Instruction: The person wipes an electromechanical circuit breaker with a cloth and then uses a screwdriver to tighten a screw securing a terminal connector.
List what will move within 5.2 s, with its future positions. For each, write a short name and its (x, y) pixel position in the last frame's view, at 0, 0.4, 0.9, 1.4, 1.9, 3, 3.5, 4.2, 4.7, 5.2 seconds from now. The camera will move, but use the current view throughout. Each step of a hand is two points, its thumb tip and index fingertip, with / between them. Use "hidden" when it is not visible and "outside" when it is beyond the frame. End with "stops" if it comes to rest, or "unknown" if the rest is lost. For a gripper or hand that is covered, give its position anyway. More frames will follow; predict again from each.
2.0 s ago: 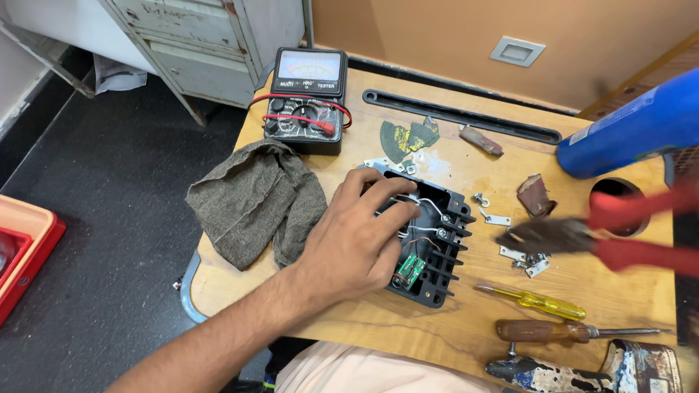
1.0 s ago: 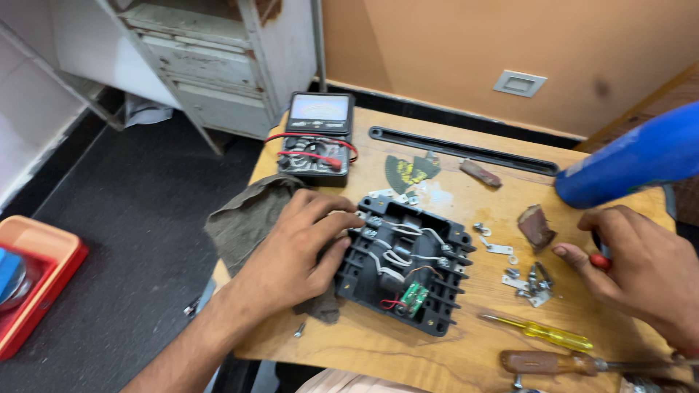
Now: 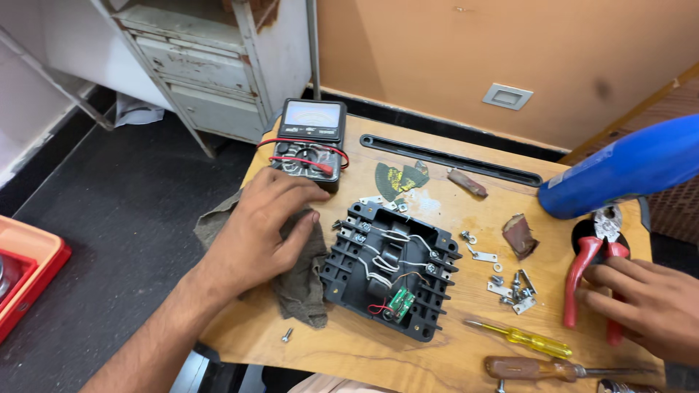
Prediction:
red-handled pliers: (598, 258) (583, 267) stops
grey-brown cloth: (297, 273) (278, 254) (280, 248) (254, 242) (255, 236) (245, 237) (267, 230) (266, 245) (292, 245) (292, 269)
flat metal terminal strip: (370, 200) (370, 200) (370, 200) (370, 200) (370, 200) hidden (330, 210) (310, 241) stops
left hand: (313, 219)/(322, 198) (271, 211)/(272, 184) (266, 232)/(260, 215) (242, 202)/(254, 227) (269, 206)/(270, 193) (192, 212)/(215, 161) (254, 207)/(255, 145) (260, 166)/(295, 192) (293, 203)/(317, 193) (309, 219)/(314, 232)
right hand: (619, 324)/(578, 292) (611, 303)/(591, 279) (426, 311)/(431, 285) (267, 251)/(261, 219) (260, 264)/(251, 237) (390, 203)/(391, 200) (342, 236)/(344, 223) (323, 252)/(333, 246) (291, 251)/(294, 237) (305, 247)/(313, 234)

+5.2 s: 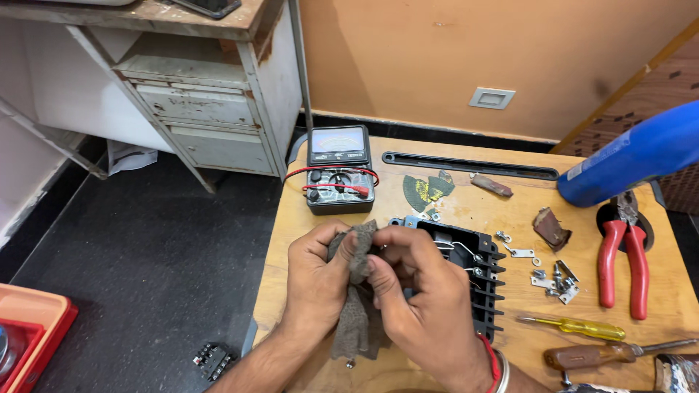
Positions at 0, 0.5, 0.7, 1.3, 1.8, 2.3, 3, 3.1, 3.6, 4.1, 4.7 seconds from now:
grey-brown cloth: (355, 286) (366, 301) (349, 297) (260, 202) (328, 215) (198, 195) (315, 252) (320, 252) (313, 261) stops
black circuit breaker housing: (459, 267) (459, 267) (459, 267) (459, 267) (459, 267) (459, 267) (459, 267) (459, 267) (459, 267) (474, 257) (470, 258)
flat metal terminal strip: (377, 255) (375, 255) (381, 251) (500, 287) hidden hidden (502, 183) (524, 236) (515, 297) (500, 299) (501, 296)
blue-green paper scrap: hidden (347, 331) (319, 333) (260, 257) (366, 236) (433, 220) (443, 172) stops
left hand: (359, 236)/(364, 247) (357, 267)/(360, 244) (361, 276)/(353, 255) (248, 185)/(238, 163) (297, 200)/(304, 172) (158, 198)/(157, 172) (322, 254)/(317, 224) (328, 255)/(320, 219) (447, 313)/(449, 286) (468, 307)/(465, 284) (466, 285)/(469, 278)
right hand: (370, 262)/(375, 248) (378, 269)/(377, 246) (385, 265)/(384, 245) (521, 283)/(512, 267) (384, 259)/(394, 241) (443, 231)/(449, 224) (528, 179)/(522, 171) (548, 232)/(540, 225) (537, 297)/(536, 291) (517, 296)/(515, 290) (517, 292)/(527, 289)

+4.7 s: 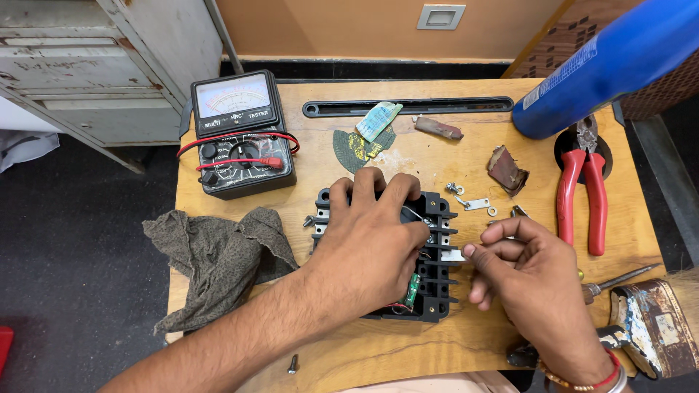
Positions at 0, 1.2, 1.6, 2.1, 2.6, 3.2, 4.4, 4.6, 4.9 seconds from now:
flat metal terminal strip: (453, 255) (435, 254) (432, 257) (433, 256) (431, 255) (429, 256) stops
small screw with washer: (454, 189) (454, 189) (454, 189) (454, 189) (454, 189) (454, 189) (443, 222) (433, 243) (441, 247)
left hand: (409, 258)/(413, 249) (403, 259)/(408, 250) (407, 257)/(412, 244) (400, 254)/(401, 245) (399, 257)/(397, 245) (400, 250)/(404, 231) (401, 245)/(404, 230) (401, 246)/(405, 229) (401, 251)/(404, 233)
right hand: (469, 251)/(480, 244) (473, 282)/(483, 266) (470, 287)/(479, 269) (475, 282)/(487, 269) (472, 284)/(481, 272) (475, 281)/(484, 268) (450, 228)/(447, 212) (442, 253)/(443, 236) (453, 253)/(446, 240)

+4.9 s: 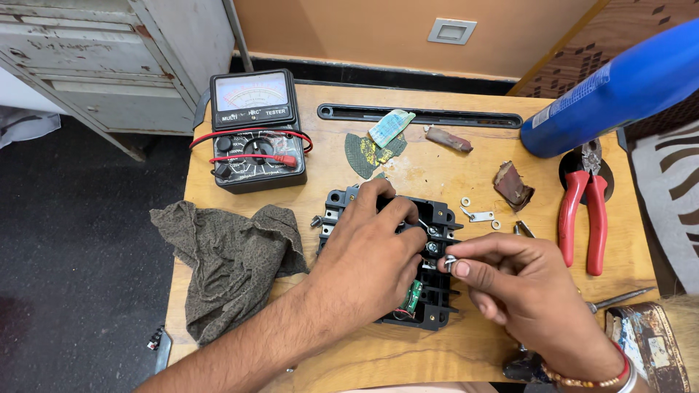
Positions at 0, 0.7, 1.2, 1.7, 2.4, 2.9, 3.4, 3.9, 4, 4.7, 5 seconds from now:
small screw with washer: (449, 261) (467, 261) (455, 270) (457, 270) (447, 267) (436, 267) stops
left hand: (412, 262)/(416, 244) (458, 278)/(451, 270) (449, 276)/(449, 268) (444, 274)/(447, 262) (412, 271)/(411, 260) (409, 268)/(412, 250) (409, 274)/(418, 255) (409, 284)/(411, 267) stops
right hand: (460, 267)/(453, 254) (476, 270)/(477, 251) (463, 280)/(471, 262) (466, 274)/(477, 269) (460, 280)/(466, 264) (449, 289)/(450, 270) (453, 281)/(457, 267) (447, 280)/(453, 266) (447, 279)/(455, 261) (446, 263)/(472, 248) (450, 264)/(470, 249)

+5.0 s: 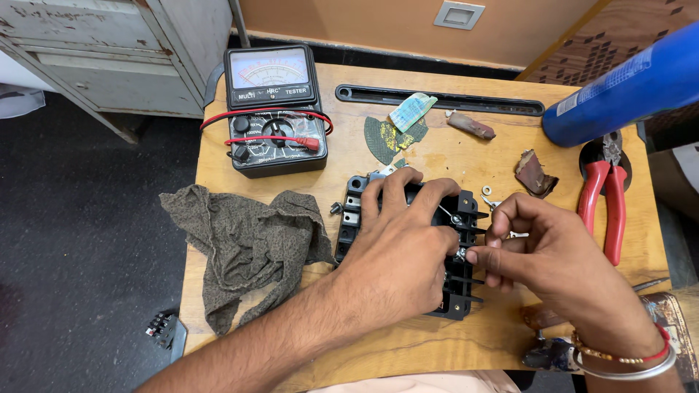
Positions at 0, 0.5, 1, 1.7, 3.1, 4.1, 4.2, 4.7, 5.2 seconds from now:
small screw with washer: (462, 253) (459, 252) (460, 254) (453, 252) (446, 254) (457, 257) stops
left hand: (431, 272)/(439, 258) (435, 273)/(433, 259) (446, 267)/(444, 259) (428, 272)/(436, 256) (442, 263)/(441, 259) (442, 258)/(438, 252) (443, 257)/(438, 249) (438, 267)/(434, 247) (440, 268)/(428, 250)
right hand: (473, 253)/(494, 239) (468, 254)/(491, 249) (473, 254)/(484, 252) (483, 284)/(465, 256) (486, 304)/(463, 261) (489, 274)/(481, 247) (481, 270)/(474, 245) (471, 270)/(467, 252) (471, 266)/(472, 252)

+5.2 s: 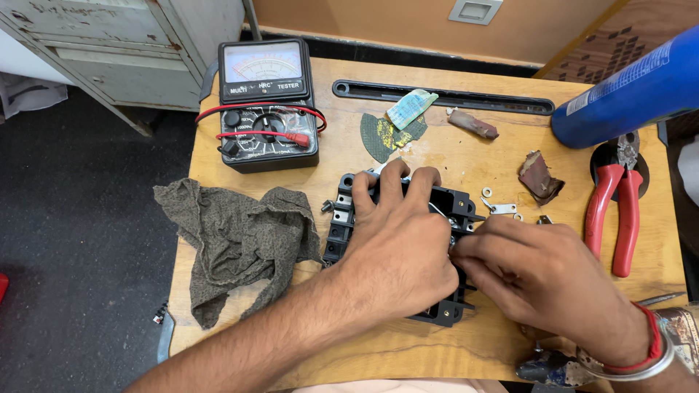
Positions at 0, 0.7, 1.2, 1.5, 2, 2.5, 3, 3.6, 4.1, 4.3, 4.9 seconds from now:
black circuit breaker housing: (399, 249) (401, 249) (400, 249) (399, 249) (399, 251) (398, 249) (408, 250) (413, 252) (414, 252) stops
left hand: (431, 271)/(421, 251) (424, 264)/(421, 255) (427, 264)/(424, 257) (424, 265)/(424, 258) (426, 266)/(424, 260) (428, 262)/(420, 248) (437, 254)/(424, 246) (435, 251)/(427, 252) (451, 260)/(428, 253) (456, 263)/(429, 257) (458, 262)/(434, 255)
right hand: (465, 270)/(466, 255) (461, 259)/(462, 246) (465, 264)/(461, 249) (459, 260)/(469, 248) (456, 260)/(477, 250) (472, 253)/(483, 246) (496, 271)/(508, 266) (501, 284)/(509, 276) (502, 286)/(516, 280) stops

